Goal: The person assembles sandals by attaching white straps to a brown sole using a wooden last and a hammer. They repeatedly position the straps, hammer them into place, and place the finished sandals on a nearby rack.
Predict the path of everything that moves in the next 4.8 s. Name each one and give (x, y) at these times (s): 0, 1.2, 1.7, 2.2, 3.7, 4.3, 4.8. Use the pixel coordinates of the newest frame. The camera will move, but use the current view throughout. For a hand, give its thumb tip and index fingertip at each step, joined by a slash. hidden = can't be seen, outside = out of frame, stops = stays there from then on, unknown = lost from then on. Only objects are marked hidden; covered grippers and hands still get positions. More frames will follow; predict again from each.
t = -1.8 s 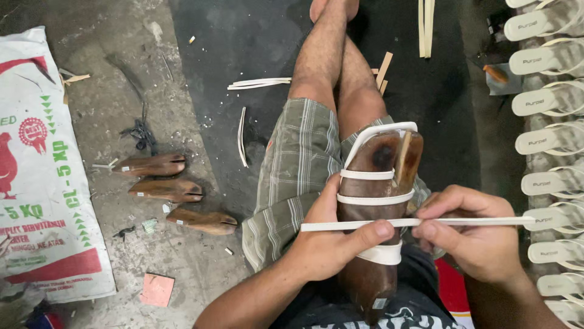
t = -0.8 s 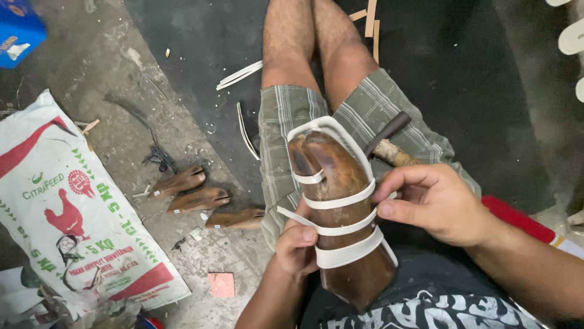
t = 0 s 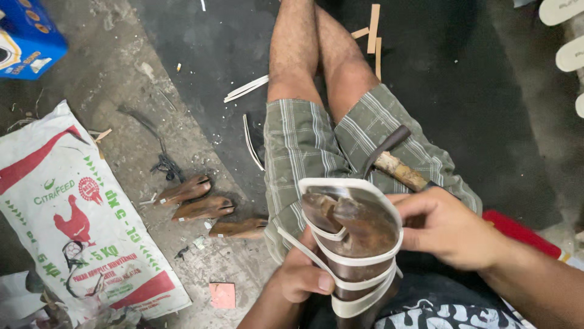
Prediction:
brown wooden shoe last: (356, 249) (458, 209) (502, 264) (337, 143) hidden hidden hidden
white strappy sandal: (374, 206) (415, 184) (491, 216) (348, 103) (356, 98) (356, 96) (349, 93)
thin white strap: (356, 284) (443, 196) (494, 265) hidden hidden hidden hidden
wooden-handled cobbler's hammer: (394, 166) (394, 166) (394, 166) (396, 169) (434, 101) (425, 127) (373, 114)
left hand: (328, 281)/(348, 208) (385, 195)/(398, 197) (440, 238)/(485, 206) (319, 152)/(308, 96) (320, 87)/(303, 81) (319, 82)/(301, 76) (319, 82)/(301, 76)
right hand: (390, 239)/(377, 229) (514, 69)/(477, 109) outside/(567, 146) (409, 189)/(411, 156) (434, 143)/(449, 88) (422, 146)/(443, 98) (399, 143)/(409, 95)

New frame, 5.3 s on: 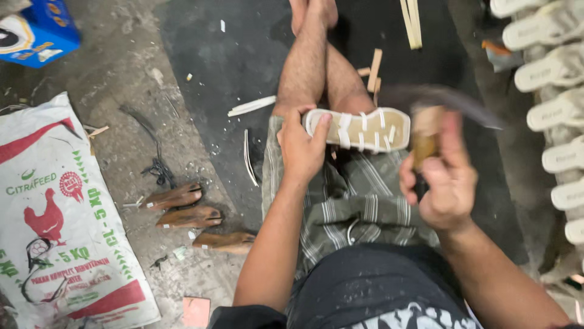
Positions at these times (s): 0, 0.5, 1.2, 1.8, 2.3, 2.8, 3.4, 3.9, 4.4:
wooden-handled cobbler's hammer: (426, 133) (437, 140) (468, 133) (475, 131) (516, 152) (415, 157) (461, 166) (429, 146) (524, 155)
right hand: (418, 162)/(432, 119) (426, 157)/(428, 130) (456, 150)/(479, 111) (473, 159)/(482, 117) (483, 172)/(476, 150) (433, 169)/(444, 132) (447, 175)/(469, 137) (435, 164)/(442, 125) (509, 191)/(487, 160)

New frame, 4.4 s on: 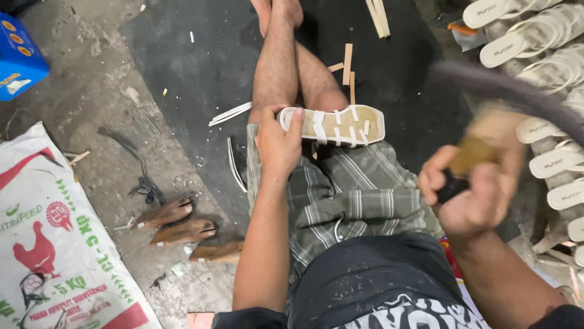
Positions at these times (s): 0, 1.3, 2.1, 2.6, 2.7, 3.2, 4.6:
white strappy sandal: (333, 126) (307, 131) (308, 132) (309, 133) (306, 131) (309, 131) (319, 142)
wooden-handled cobbler's hammer: (484, 137) (367, 186) stops
tan filler strip: (352, 88) (352, 88) (347, 87) (351, 96) (347, 90) (372, 67) (324, 137)
left hand: (298, 111)/(283, 107) (267, 139)/(264, 134) (270, 139)/(264, 134) (275, 142)/(264, 132) (273, 142)/(262, 132) (276, 135)/(266, 125) (306, 133)/(284, 124)
right hand: (475, 172)/(454, 144) (357, 96)/(360, 94) (351, 95)/(354, 92) (352, 101)/(358, 96) (348, 100)/(354, 95) (383, 69)/(379, 82) (338, 142)/(360, 145)

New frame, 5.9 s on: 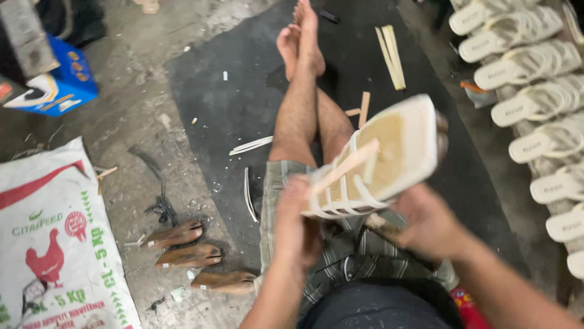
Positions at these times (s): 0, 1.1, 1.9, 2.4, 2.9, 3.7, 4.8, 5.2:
brown wooden shoe last: (383, 206) (355, 244) hidden hidden hidden (363, 234) (377, 267) (375, 272)
white strappy sandal: (370, 164) (210, 164) hidden hidden hidden hidden hidden hidden
white sandal sole with toe strap: hidden hidden hidden hidden hidden (276, 186) (353, 207) (345, 216)
left hand: (310, 185)/(313, 181) (207, 194)/(229, 161) outside outside outside (254, 184)/(280, 166) (326, 233)/(397, 232) (367, 221)/(374, 204)
right hand: (401, 210)/(390, 169) (390, 277)/(381, 235) unknown

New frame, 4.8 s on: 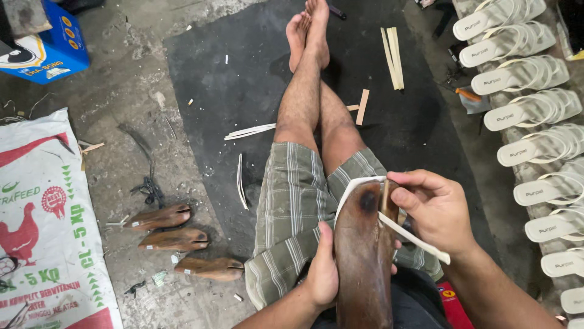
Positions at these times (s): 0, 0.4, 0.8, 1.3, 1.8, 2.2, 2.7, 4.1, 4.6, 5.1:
brown wooden shoe last: (363, 256) (361, 260) (361, 269) (362, 293) (376, 267) (380, 264) (388, 279) (322, 174) (326, 183) (330, 190)
white sandal sole with toe strap: (345, 196) (336, 205) (335, 214) (364, 181) (340, 250) (341, 252) (354, 263) (327, 135) (338, 150) (349, 164)
bunch of wide cream straps: (392, 58) (392, 58) (392, 58) (392, 58) (392, 58) (392, 58) (392, 58) (392, 58) (389, 56) (420, 18)
left hand: (317, 220)/(385, 224) (357, 211)/(364, 196) (350, 255)/(333, 203) (383, 239)/(361, 222) (336, 225)/(335, 227) (333, 218)/(335, 220) (354, 238)/(384, 224) (326, 161)/(333, 161) unknown
right hand: (398, 194)/(392, 180) (390, 199)/(383, 184) (392, 209)/(385, 193) (383, 197)/(377, 180) (415, 188)/(410, 176) (419, 185)/(415, 175) (440, 206)/(434, 195) (358, 105)/(355, 111) (384, 71)/(402, 66) (429, 30)/(427, 37)

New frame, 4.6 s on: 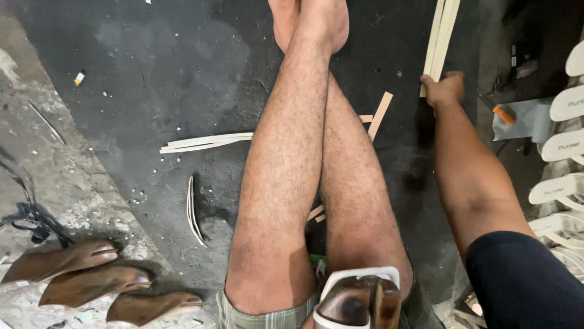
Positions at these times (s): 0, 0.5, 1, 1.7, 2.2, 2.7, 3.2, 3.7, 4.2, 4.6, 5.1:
brown wooden shoe last: outside outside outside (261, 317) outside outside outside outside outside outside outside
white sandal sole with toe strap: (378, 320) (384, 323) (389, 326) (288, 304) outside outside outside outside outside outside outside
bunch of wide cream straps: (440, 44) (581, 65) outside outside outside outside hidden hidden hidden hidden hidden
wide white strap: hidden hidden hidden (318, 324) (313, 308) (309, 291) outside outside outside outside outside
right hand: (422, 66)/(449, 64) (559, 75)/(548, 85) outside outside outside outside outside outside outside outside outside

